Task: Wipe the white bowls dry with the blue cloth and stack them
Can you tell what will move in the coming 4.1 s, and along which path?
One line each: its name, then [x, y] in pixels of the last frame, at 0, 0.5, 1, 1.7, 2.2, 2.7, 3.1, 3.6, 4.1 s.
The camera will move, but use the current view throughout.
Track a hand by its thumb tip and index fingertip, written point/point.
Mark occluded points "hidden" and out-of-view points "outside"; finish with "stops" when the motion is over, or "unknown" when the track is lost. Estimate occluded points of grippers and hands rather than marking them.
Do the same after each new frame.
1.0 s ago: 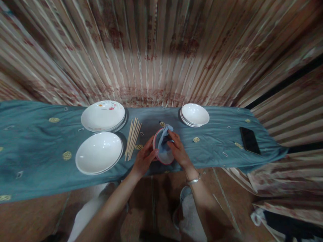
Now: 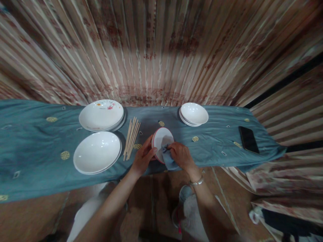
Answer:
blue cloth: [169, 159] [170, 167] [163, 161] [159, 143] [162, 140] [158, 143] [158, 149] [159, 141] [157, 143]
right hand: [171, 149]/[166, 151] [165, 155]/[160, 159] [156, 160]/[154, 154] [159, 145]/[154, 133] [163, 138]/[161, 128] [161, 142]/[155, 134] [160, 147]/[153, 144] [160, 142]/[156, 130] [160, 143]/[155, 134]

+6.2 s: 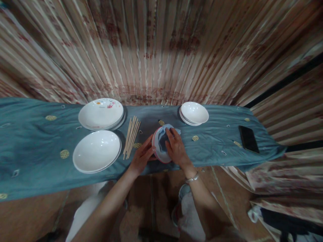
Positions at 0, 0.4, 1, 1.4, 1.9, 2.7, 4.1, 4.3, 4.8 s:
blue cloth: [164, 140] [169, 141] [168, 162] [158, 142] [167, 141] [158, 160] [162, 138] [163, 142] [163, 158]
left hand: [157, 146]/[153, 135] [157, 145]/[153, 134] [155, 140]/[154, 132] [155, 139]/[155, 132] [156, 141]/[155, 132] [155, 142]/[155, 133] [153, 143]/[150, 134] [155, 144]/[151, 134] [157, 144]/[153, 134]
right hand: [167, 141]/[165, 129] [173, 146]/[168, 138] [166, 154]/[158, 153] [159, 151]/[152, 139] [169, 147]/[162, 141] [156, 156]/[152, 149] [163, 143]/[158, 134] [167, 145]/[162, 143] [160, 153]/[153, 149]

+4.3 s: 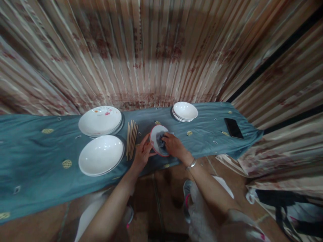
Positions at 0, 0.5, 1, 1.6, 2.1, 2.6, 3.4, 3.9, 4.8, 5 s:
small white bowl with red pattern: [158, 141] [162, 138] [163, 138] [162, 139] [162, 141] [163, 143] [164, 138] [165, 141] [165, 140] [165, 138]
blue cloth: [161, 140] [163, 154] [156, 141] [162, 154] [157, 136] [160, 135] [162, 148] [172, 158] [161, 144] [166, 152]
right hand: [166, 142]/[160, 141] [160, 150]/[153, 147] [159, 148]/[153, 137] [161, 150]/[152, 148] [159, 139]/[153, 127] [162, 136]/[160, 127] [163, 144]/[159, 142] [169, 152]/[163, 156] [161, 141]/[157, 140] [163, 148]/[160, 149]

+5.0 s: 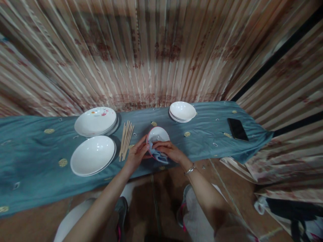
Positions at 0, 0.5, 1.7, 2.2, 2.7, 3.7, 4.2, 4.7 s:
blue cloth: [158, 155] [164, 146] [157, 154] [157, 140] [161, 142] [162, 157] [154, 144] [158, 137]
right hand: [155, 150]/[152, 151] [163, 148]/[160, 151] [156, 150]/[152, 149] [158, 147]/[152, 136] [165, 147]/[158, 146] [158, 151]/[154, 151] [158, 143]/[153, 135] [163, 140]/[160, 129]

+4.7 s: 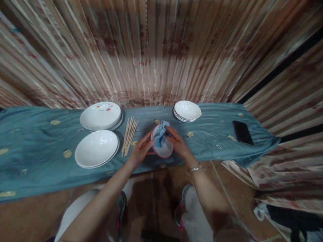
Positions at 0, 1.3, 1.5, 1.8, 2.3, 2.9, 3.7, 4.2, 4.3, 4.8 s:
small white bowl with red pattern: [163, 143] [163, 139] [162, 138] [163, 138] [162, 139] [162, 140] [162, 137] [163, 139] [162, 139] [160, 134]
blue cloth: [161, 134] [166, 156] [164, 154] [160, 147] [158, 141] [162, 148] [159, 154] [168, 161] [167, 161] [170, 147]
left hand: [156, 141]/[153, 132] [156, 141]/[154, 132] [156, 141]/[153, 132] [155, 141]/[153, 132] [156, 141]/[153, 132] [156, 140]/[154, 132] [157, 139]/[153, 131] [156, 137]/[150, 130] [154, 137]/[147, 129] [162, 147]/[165, 145]
right hand: [166, 138]/[163, 127] [166, 150]/[158, 151] [162, 149]/[156, 147] [160, 146]/[156, 140] [162, 146]/[156, 135] [166, 149]/[158, 149] [157, 153]/[156, 149] [170, 157]/[163, 153] [170, 157]/[163, 153] [175, 148]/[166, 144]

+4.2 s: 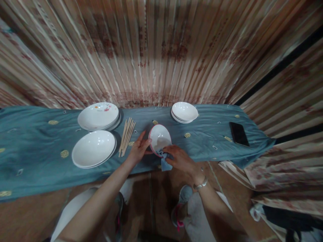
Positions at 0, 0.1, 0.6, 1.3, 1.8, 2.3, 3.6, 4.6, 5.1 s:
small white bowl with red pattern: [160, 140] [160, 140] [157, 135] [160, 137] [154, 139] [151, 138] [146, 139] [151, 140] [151, 140]
blue cloth: [165, 161] [164, 161] [167, 148] [174, 132] [154, 130] [156, 127] [160, 134] [157, 125] [153, 126]
left hand: [153, 138]/[147, 130] [151, 138]/[145, 130] [159, 148]/[162, 146] [157, 135]/[158, 135] [154, 137]/[155, 133] [147, 138]/[149, 132] [137, 135]/[138, 138] [146, 135]/[147, 132] [146, 136]/[147, 132]
right hand: [167, 158]/[160, 154] [166, 158]/[160, 154] [171, 149]/[163, 144] [179, 133]/[175, 128] [151, 146]/[149, 132] [157, 137]/[157, 123] [162, 133]/[158, 124] [161, 134]/[158, 123] [156, 137]/[152, 125]

